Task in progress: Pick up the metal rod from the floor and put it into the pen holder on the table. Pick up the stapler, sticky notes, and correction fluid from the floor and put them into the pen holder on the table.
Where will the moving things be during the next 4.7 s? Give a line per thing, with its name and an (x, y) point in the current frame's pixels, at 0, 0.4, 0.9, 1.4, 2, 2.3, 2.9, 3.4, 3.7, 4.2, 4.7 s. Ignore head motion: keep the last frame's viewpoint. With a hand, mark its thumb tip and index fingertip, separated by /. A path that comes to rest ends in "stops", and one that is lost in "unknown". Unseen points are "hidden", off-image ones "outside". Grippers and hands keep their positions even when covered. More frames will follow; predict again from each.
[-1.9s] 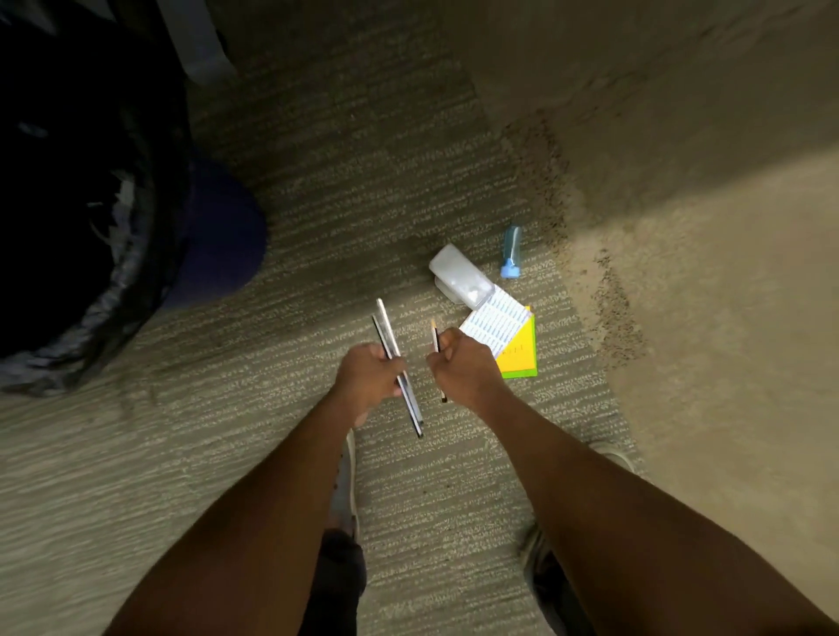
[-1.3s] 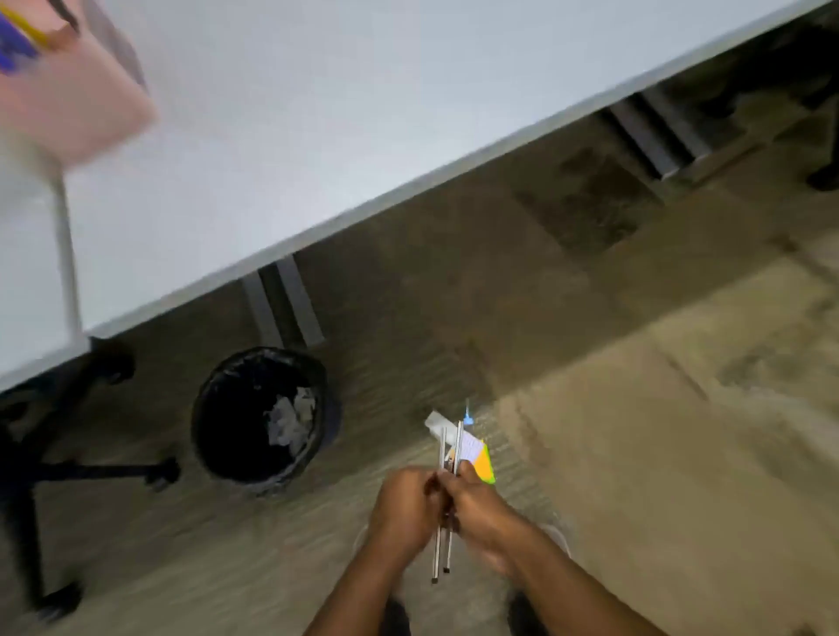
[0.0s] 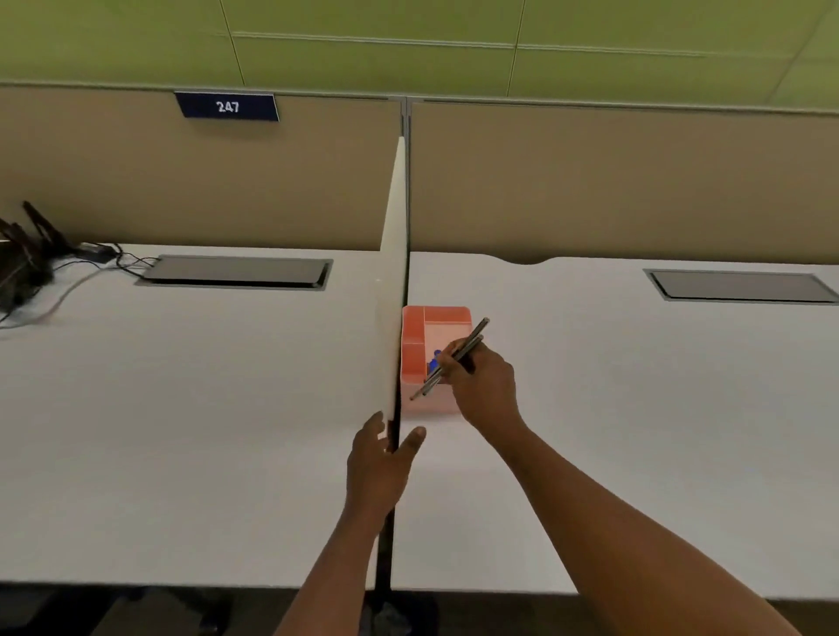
bunch of thin metal rods: (451, 358) (411, 351) (400, 364) stops
left hand: (421, 425)/(381, 409) (427, 408)/(410, 383) (427, 411)/(403, 377) (433, 437)/(408, 406) outside outside outside outside outside outside outside
right hand: (441, 353)/(440, 357) (404, 352)/(409, 359) (400, 372)/(405, 368) (438, 403)/(433, 394) outside outside outside outside outside outside outside

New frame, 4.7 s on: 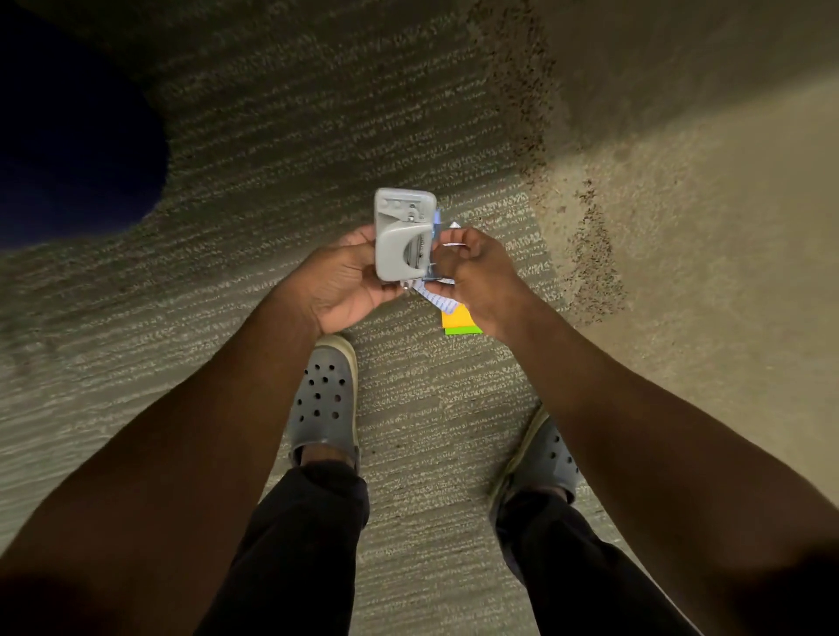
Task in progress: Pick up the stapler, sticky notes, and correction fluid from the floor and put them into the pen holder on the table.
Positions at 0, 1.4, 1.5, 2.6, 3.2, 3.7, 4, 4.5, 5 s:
grey stapler (hole punch): (404, 235) (396, 272) (387, 276) hidden hidden hidden hidden hidden hidden
stack of white, orange and green sticky notes: (454, 307) (454, 281) (465, 285) hidden hidden hidden hidden hidden hidden
left hand: (404, 255)/(418, 225) (406, 274)/(422, 254) (396, 276)/(412, 258) unknown
right hand: (425, 250)/(432, 245) (451, 278)/(471, 274) (467, 282)/(475, 274) unknown

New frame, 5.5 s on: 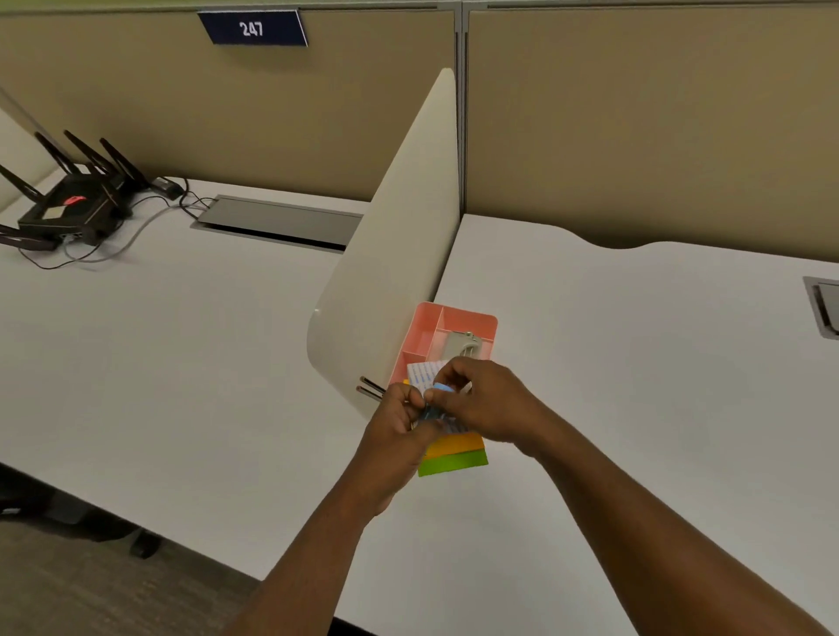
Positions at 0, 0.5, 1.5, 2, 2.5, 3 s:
small blue correction fluid bottle: (439, 399) (487, 294) (485, 329) (485, 329) (485, 329) hidden
stack of white, orange and green sticky notes: (450, 437) (417, 406) (427, 396) (424, 406) (425, 391) (442, 324)
left hand: (446, 421)/(428, 412) (383, 424)/(399, 395) (395, 345)/(396, 329) (390, 350)/(411, 362) (398, 370)/(407, 368) (399, 363)/(394, 343)
right hand: (426, 388)/(434, 385) (485, 292)/(493, 281) (440, 379)/(420, 385) (435, 393)/(419, 380) (440, 370)/(437, 361) (461, 297)/(449, 298)

